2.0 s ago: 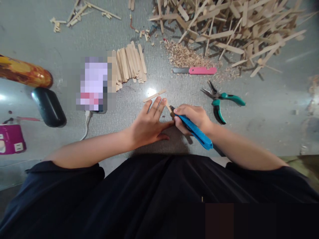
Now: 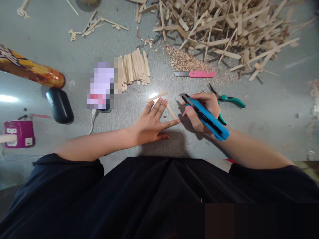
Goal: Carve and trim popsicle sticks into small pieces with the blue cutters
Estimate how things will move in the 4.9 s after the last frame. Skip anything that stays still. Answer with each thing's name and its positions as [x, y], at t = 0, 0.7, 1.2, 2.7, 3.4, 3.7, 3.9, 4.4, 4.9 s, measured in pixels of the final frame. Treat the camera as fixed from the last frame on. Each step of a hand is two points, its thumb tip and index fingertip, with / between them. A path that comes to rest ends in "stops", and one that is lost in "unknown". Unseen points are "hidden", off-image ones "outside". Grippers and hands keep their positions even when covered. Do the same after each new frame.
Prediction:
blue utility knife: [206, 118] [190, 129] [187, 131] [189, 131] [189, 133] [188, 134] [189, 135] [191, 136] [193, 137]
right hand: [184, 109]/[187, 96] [175, 119]/[172, 116] [173, 120]/[170, 118] [174, 118]/[171, 116] [174, 118]/[169, 118] [173, 119]/[173, 118] [174, 120]/[172, 118] [175, 121]/[171, 121] [175, 121]/[172, 121]

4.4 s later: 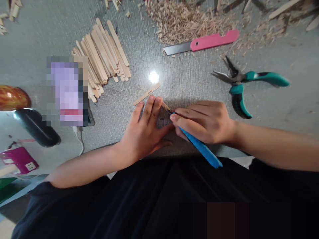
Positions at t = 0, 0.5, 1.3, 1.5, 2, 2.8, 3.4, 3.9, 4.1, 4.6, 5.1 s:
blue utility knife: [199, 144] [201, 145] [204, 139] [214, 144] [208, 140] [212, 132] [213, 128] [215, 128] [215, 128] [217, 127] [219, 126]
wooden popsicle stick: [166, 107] [166, 108] [168, 108] [170, 109] [168, 117] stops
left hand: [166, 140]/[175, 116] [166, 140]/[176, 117] [167, 138]/[177, 113] [167, 136]/[180, 112] [169, 137]/[165, 132] [168, 127]/[173, 107] [171, 130]/[174, 107] [170, 130]/[172, 109] [171, 129]/[172, 108] [171, 130]/[168, 108] [171, 131]/[168, 108]
right hand: [175, 125]/[171, 124] [176, 125]/[172, 123] [180, 125]/[175, 129] [183, 127]/[182, 130] [178, 129]/[178, 130] [182, 127]/[172, 125] [181, 124]/[174, 121] [181, 124]/[170, 126] [181, 125]/[169, 127] [182, 126]/[173, 124] [181, 125]/[173, 123]

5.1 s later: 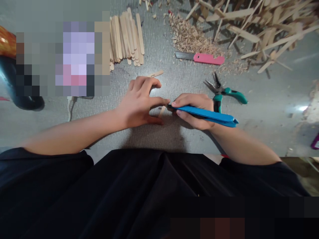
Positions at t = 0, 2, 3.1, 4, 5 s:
blue utility knife: [205, 115] [198, 132] hidden [206, 118] [218, 91]
left hand: [163, 123]/[165, 102] [163, 121]/[167, 101] [162, 119]/[165, 102] [164, 124]/[165, 98] [150, 100]/[153, 103]
right hand: [177, 113]/[172, 109] [173, 121]/[165, 121] unknown

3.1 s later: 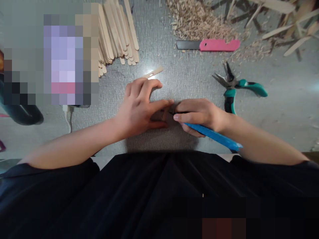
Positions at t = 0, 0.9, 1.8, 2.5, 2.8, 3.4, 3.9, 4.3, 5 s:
blue utility knife: hidden [216, 122] [234, 93] [184, 104] [177, 110] [175, 109] [174, 109] [173, 109] [171, 106]
wooden popsicle stick: [166, 115] [165, 108] [164, 109] [162, 102] [163, 103] [164, 102] [163, 102] [163, 102] [161, 101]
left hand: [166, 121]/[168, 102] [168, 125]/[167, 97] [151, 102]/[155, 104] [155, 101]/[151, 102] [157, 102]/[152, 105] [158, 102]/[152, 104] [158, 103]/[152, 104] [158, 103]/[151, 104] [156, 100]/[148, 102]

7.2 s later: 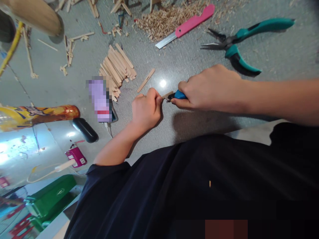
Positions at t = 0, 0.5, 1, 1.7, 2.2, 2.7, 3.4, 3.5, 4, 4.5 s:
blue utility knife: [179, 95] [178, 95] [178, 95] [187, 80] [194, 86] [182, 93] [183, 91] [184, 92] [185, 94] [191, 96]
wooden popsicle stick: [167, 96] [167, 95] [167, 95] [164, 90] [160, 85] [159, 67] [157, 64] [158, 64] [159, 65] [162, 67]
left hand: [161, 96]/[158, 101] [162, 95]/[157, 101] [161, 96]/[157, 102] [157, 93]/[156, 98] [163, 86]/[164, 96] [164, 63]/[163, 79] [162, 66]/[162, 83] [162, 66]/[162, 83] [165, 68]/[164, 86] [165, 74]/[169, 88]
right hand: [172, 102]/[183, 95] [171, 102]/[184, 94] [172, 102]/[186, 95] [174, 87]/[189, 87] [176, 42]/[179, 76] [159, 55]/[166, 73] [157, 73]/[166, 80] [156, 73]/[167, 80] [157, 74]/[170, 81] [161, 75]/[173, 86]

